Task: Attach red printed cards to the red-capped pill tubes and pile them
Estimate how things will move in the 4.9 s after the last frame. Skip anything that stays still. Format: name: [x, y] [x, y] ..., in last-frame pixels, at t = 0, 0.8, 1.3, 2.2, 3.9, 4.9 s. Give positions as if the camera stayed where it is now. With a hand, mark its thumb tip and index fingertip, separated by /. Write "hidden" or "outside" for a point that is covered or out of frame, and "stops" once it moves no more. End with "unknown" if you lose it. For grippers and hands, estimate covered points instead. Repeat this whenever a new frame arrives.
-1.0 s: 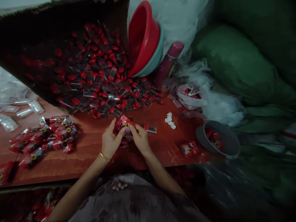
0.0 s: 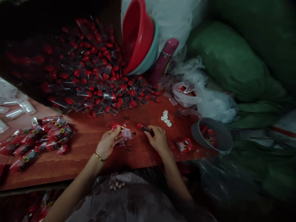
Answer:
red-capped clear tube: [145, 129] [135, 139] [131, 133] [124, 131] hidden [39, 164]
red printed card sleeve: [122, 131] [122, 129] [117, 124] [115, 125] hidden [36, 165]
red-capped clear tube: hidden hidden hidden hidden [142, 119] [146, 126]
left hand: [121, 128]/[118, 132] [128, 134]/[127, 134] [122, 128]/[123, 130] [123, 128]/[126, 128] [31, 141]/[44, 132] [114, 128]/[116, 124]
right hand: [146, 132]/[147, 130] [138, 140]/[138, 138] [134, 135]/[133, 135] [127, 135]/[127, 136] [135, 112]/[141, 100] [119, 130]/[121, 126]

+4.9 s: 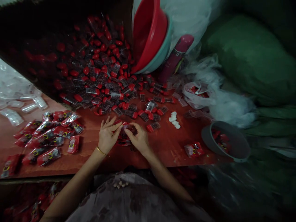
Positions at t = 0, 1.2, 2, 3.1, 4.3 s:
red-capped clear tube: [153, 126] [153, 126] [152, 126] [143, 148] [139, 135]
red printed card sleeve: [126, 129] [128, 125] [128, 130] [131, 134] [131, 125]
left hand: [121, 127]/[123, 122] [131, 128]/[131, 126] [129, 128]/[127, 133] [132, 131]/[130, 135] [135, 134]/[135, 133]
right hand: [126, 129]/[128, 125] [134, 127]/[133, 135] [153, 129]/[153, 123] [144, 147]/[141, 146] [141, 136]/[138, 136]

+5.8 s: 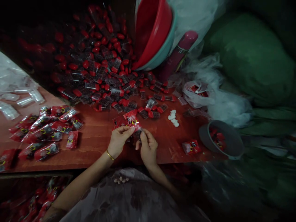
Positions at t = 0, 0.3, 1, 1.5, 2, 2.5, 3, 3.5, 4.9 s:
red printed card sleeve: [132, 120] [135, 118] [132, 120] [130, 122] [124, 119] [128, 121] [131, 124] [131, 123] [125, 122]
left hand: [135, 129]/[133, 130] [140, 134]/[136, 131] unknown
right hand: [142, 132]/[138, 132] [144, 130]/[138, 133] [141, 131]/[138, 131] [139, 132]/[136, 130] [145, 134]/[141, 131] [143, 141]/[140, 134] [143, 140]/[140, 134] [143, 137]/[141, 131] [138, 136]/[142, 127]

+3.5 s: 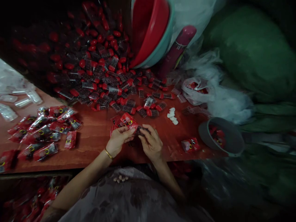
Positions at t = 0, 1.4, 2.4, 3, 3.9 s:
red-capped clear tube: [138, 129] [136, 131] [144, 138] [147, 142] [140, 144]
red printed card sleeve: [129, 122] [122, 121] [135, 133] [131, 126] [132, 128]
left hand: [136, 130]/[132, 130] [133, 127]/[133, 128] [137, 137]/[134, 140] [130, 122]/[127, 127] [132, 126]/[128, 131]
right hand: [141, 136]/[139, 130] [136, 135]/[140, 126] [142, 134]/[146, 133] [148, 136]/[145, 133] [139, 135]/[137, 142]

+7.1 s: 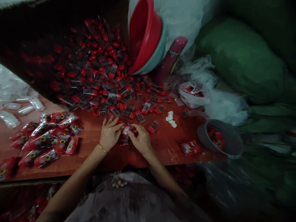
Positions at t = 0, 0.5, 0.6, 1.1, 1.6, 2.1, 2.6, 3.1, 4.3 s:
red-capped clear tube: [153, 127] [153, 127] [153, 127] [152, 129] [149, 139] [141, 145] [143, 145] [141, 142] [134, 143]
left hand: [122, 128]/[124, 124] [130, 129]/[129, 130] [130, 128]/[128, 128] [129, 124]/[126, 128] [129, 127]/[128, 131] [129, 130]/[128, 132] [131, 131]/[130, 135] [136, 138]/[133, 135] [137, 135]/[137, 134]
right hand: [129, 130]/[129, 126] [132, 128]/[132, 137] [133, 128]/[131, 135] [158, 131]/[152, 124] [150, 143]/[149, 133] [143, 151]/[141, 139] [144, 150]/[143, 139] [143, 147]/[141, 137] [131, 144]/[134, 132]

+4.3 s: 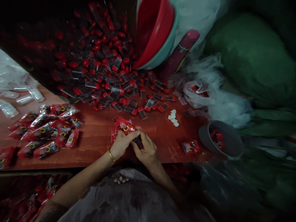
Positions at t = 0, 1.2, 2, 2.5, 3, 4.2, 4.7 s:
red-capped clear tube: [136, 139] [129, 129] [114, 129] [115, 130] [112, 128] [95, 145] [49, 142]
red printed card sleeve: [126, 127] [122, 121] [110, 123] [112, 122] [109, 123] [94, 146] [52, 137]
left hand: [140, 132]/[139, 131] [132, 124]/[132, 124] [118, 127]/[121, 129] [119, 126]/[122, 128] [116, 130]/[119, 127] [99, 146]/[101, 141] [70, 137]/[69, 140]
right hand: [133, 141]/[137, 129] [131, 136]/[133, 125] [121, 135]/[119, 132] [122, 136]/[119, 131] [121, 131]/[117, 131] [101, 143]/[101, 145] [127, 120]/[127, 114]

